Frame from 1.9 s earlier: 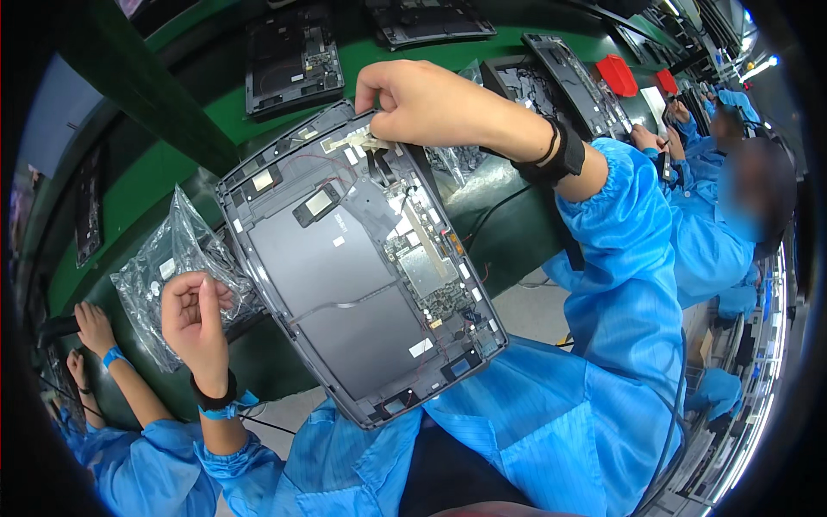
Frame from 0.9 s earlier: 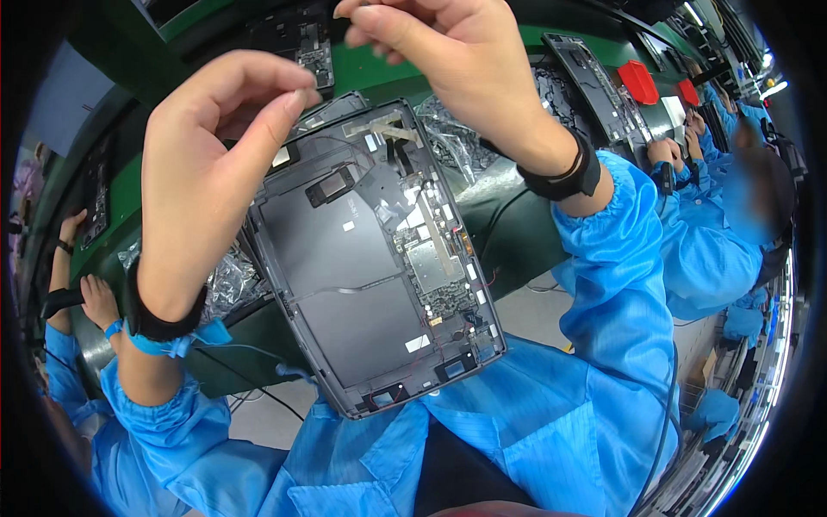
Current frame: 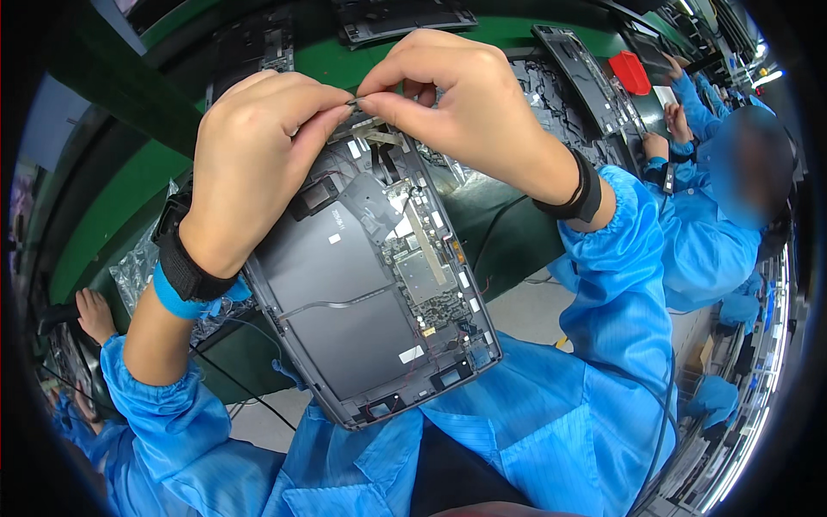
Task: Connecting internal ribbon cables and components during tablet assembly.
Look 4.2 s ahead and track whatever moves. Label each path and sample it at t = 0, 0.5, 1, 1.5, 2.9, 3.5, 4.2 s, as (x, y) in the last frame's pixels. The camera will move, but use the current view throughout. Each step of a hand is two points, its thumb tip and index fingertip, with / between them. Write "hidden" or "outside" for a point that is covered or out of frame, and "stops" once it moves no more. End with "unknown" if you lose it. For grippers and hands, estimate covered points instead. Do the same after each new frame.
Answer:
flat gray cover plate: (370, 207) (370, 207) (370, 207) (370, 207) (370, 207) (360, 194) (376, 187)
left hand: (334, 113)/(337, 96) (338, 118)/(337, 105) (334, 122)/(335, 110) (341, 126)/(333, 119) (346, 117)/(346, 104) (346, 115)/(345, 104) unknown
right hand: (376, 108)/(376, 94) (382, 110)/(387, 104) (385, 115)/(381, 109) (385, 116)/(387, 105) (397, 108)/(396, 103) (419, 225)/(416, 208) (430, 226)/(396, 192)

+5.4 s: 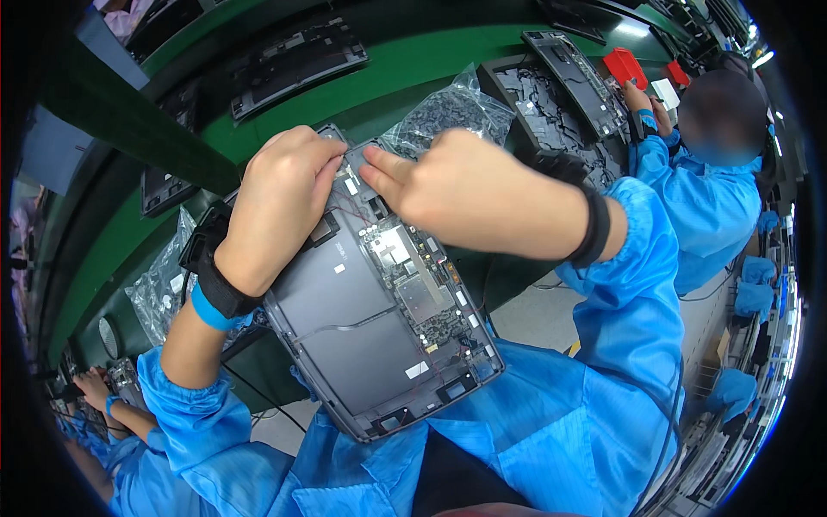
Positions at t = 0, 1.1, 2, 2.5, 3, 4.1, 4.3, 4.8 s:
open gray tablet chassis: (372, 287) (323, 239) (398, 40) (298, 85) stops
open gray tablet chassis: (297, 67) hidden (275, 71) (94, 198) (180, 349) (377, 286) (360, 287) (356, 284)
flat gray cover plate: (364, 163) (355, 29) hidden hidden hidden hidden hidden hidden
flat gray cover plate: hidden hidden hidden hidden hidden (347, 176) (386, 263) (330, 236)
left hand: (332, 161)/(337, 150) (252, 326)/(222, 247) (221, 128)/(213, 116) (61, 238)/(61, 225) (98, 363)/(87, 328) (336, 207)/(323, 162) (353, 255)/(347, 250) (233, 305)/(231, 298)
right hand: (412, 197)/(391, 168) (470, 154)/(429, 111) (418, 15)/(432, 7) (422, 154)/(419, 150) (405, 155)/(406, 149) (367, 120)/(363, 118) (347, 144)/(348, 133) (359, 138)/(347, 120)

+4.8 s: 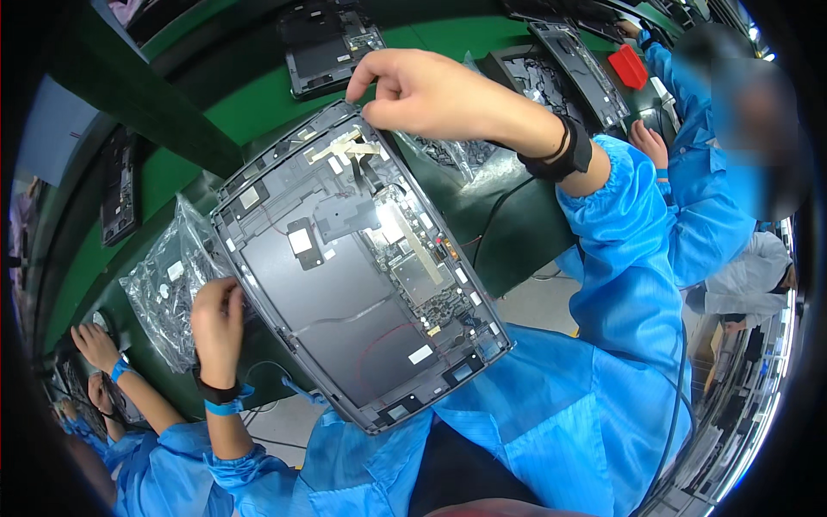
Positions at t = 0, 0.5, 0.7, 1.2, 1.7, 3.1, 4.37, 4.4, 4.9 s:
open gray tablet chassis: (362, 269) (360, 277) (359, 275) (361, 269) (345, 272) (360, 271) stops
flat gray cover plate: (346, 217) (346, 217) (346, 217) (346, 217) (346, 217) (346, 217) (346, 217) (346, 217) (318, 185)
left hand: (228, 292)/(226, 284) (243, 293)/(238, 283) (238, 275)/(233, 267) (242, 266)/(237, 259) (157, 230)/(168, 208) (305, 144)/(300, 134) (300, 137)/(298, 125) (297, 136)/(293, 123) (304, 158)/(308, 156)
right hand: (371, 115)/(358, 97) (369, 127)/(360, 110) (373, 120)/(359, 105) (376, 119)/(360, 105) (376, 94)/(350, 90) (350, 125)/(344, 122) (358, 195)/(361, 171) (359, 205)/(362, 176) (373, 184)/(353, 163)

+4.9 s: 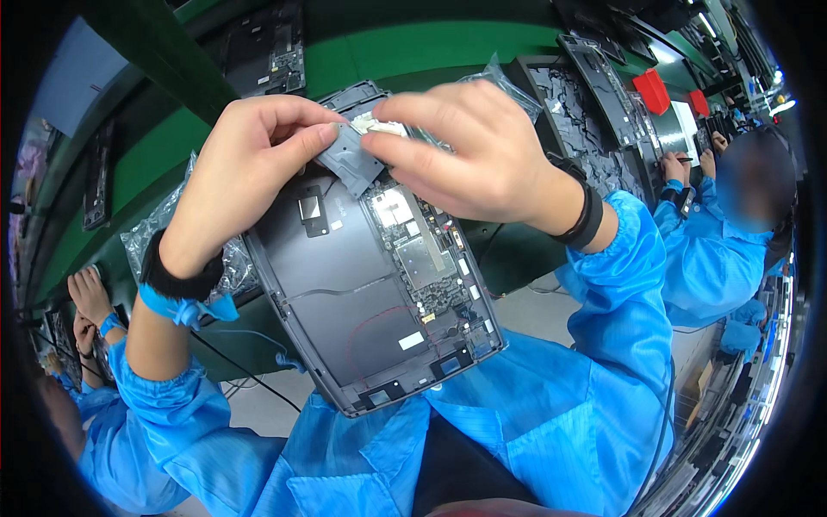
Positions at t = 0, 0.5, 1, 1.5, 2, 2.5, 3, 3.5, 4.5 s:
open gray tablet chassis: (370, 261) (370, 261) (381, 250) (382, 253) (380, 251) (385, 241) (388, 203) (421, 18) (359, 37)
flat gray cover plate: (350, 159) (389, 121) (393, 113) (392, 116) (392, 119) (400, 112) (400, 112) hidden hidden
left hand: (336, 130)/(339, 130) (313, 106)/(321, 95) (354, 111)/(353, 104) (348, 115)/(358, 103) (330, 166)/(368, 114) (298, 300)/(267, 245) (307, 289)/(273, 204) (269, 232)/(266, 223) (239, 239)/(235, 236)
right hand: (404, 167)/(389, 141) (425, 156)/(414, 138) (424, 158)/(422, 144) (434, 161)/(401, 135) (390, 138)/(385, 107) (479, 246)/(462, 183) (516, 174)/(490, 120) outside (451, 138)/(448, 131)

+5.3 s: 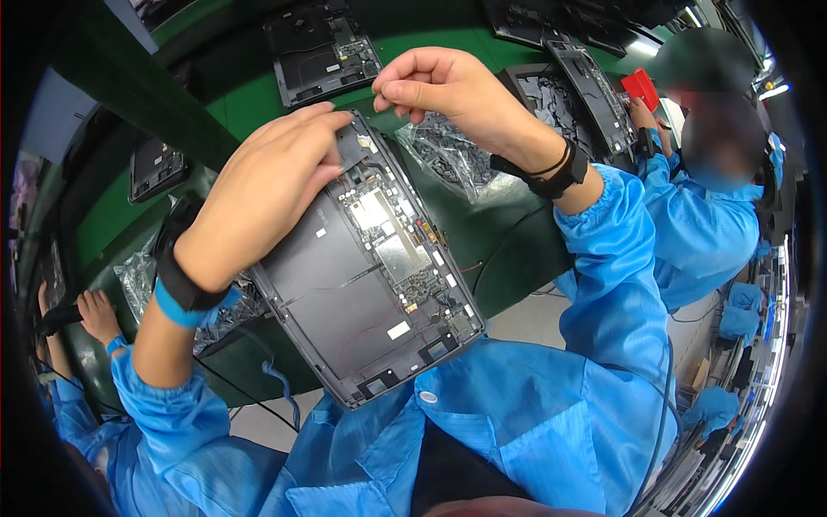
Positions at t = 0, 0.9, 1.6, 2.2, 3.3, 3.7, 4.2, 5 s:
flat gray cover plate: (349, 146) (342, 156) (334, 172) stops
small dark clip: hidden hidden hidden hidden (316, 127) (301, 133) (307, 103) (324, 123)
left hand: (318, 171)/(315, 160) (346, 178)/(341, 163) (291, 136)/(289, 142) (296, 135)/(295, 140) (298, 123)/(303, 124) (287, 134)/(294, 121) (292, 105)/(291, 101) (311, 133)/(311, 124)
right hand: (390, 89)/(377, 90) (359, 109)/(359, 105) (353, 110)/(350, 105) (359, 123)/(348, 113) (335, 123)/(340, 113) (309, 135)/(309, 139) (324, 110)/(328, 97) (349, 118)/(344, 112)

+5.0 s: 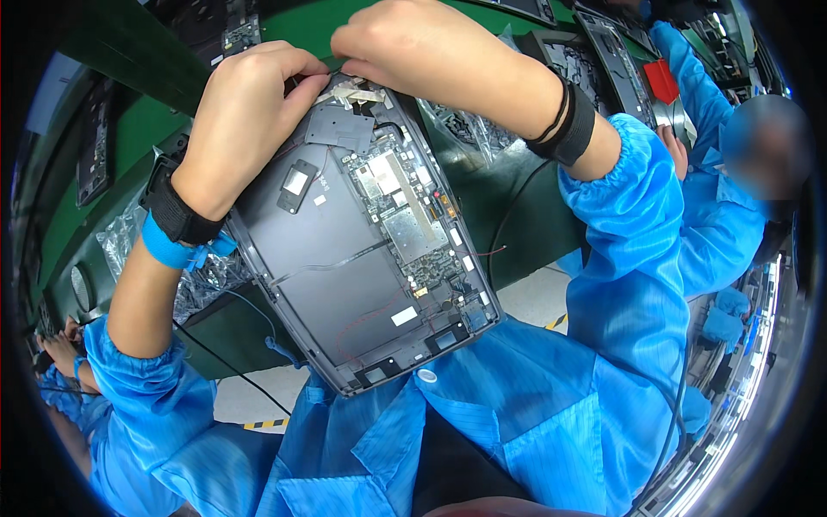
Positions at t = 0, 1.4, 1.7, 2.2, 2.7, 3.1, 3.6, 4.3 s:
flat gray cover plate: (340, 128) (356, 127) (358, 116) (356, 81) (351, 84) (348, 86) (357, 85) (358, 87)
left hand: (315, 80)/(315, 69) (309, 147)/(342, 104) (316, 137)/(342, 91) (313, 85)/(313, 75) (312, 85)/(312, 77) (307, 85)/(310, 77) (314, 136)/(345, 92) (307, 117)/(345, 71)
right hand: (361, 65)/(356, 57) (417, 62)/(405, 49) (389, 130)/(378, 112) (383, 131)/(395, 132) (398, 123)/(397, 105) (396, 127)/(404, 121) (392, 103)/(399, 93) (369, 147)/(378, 131)

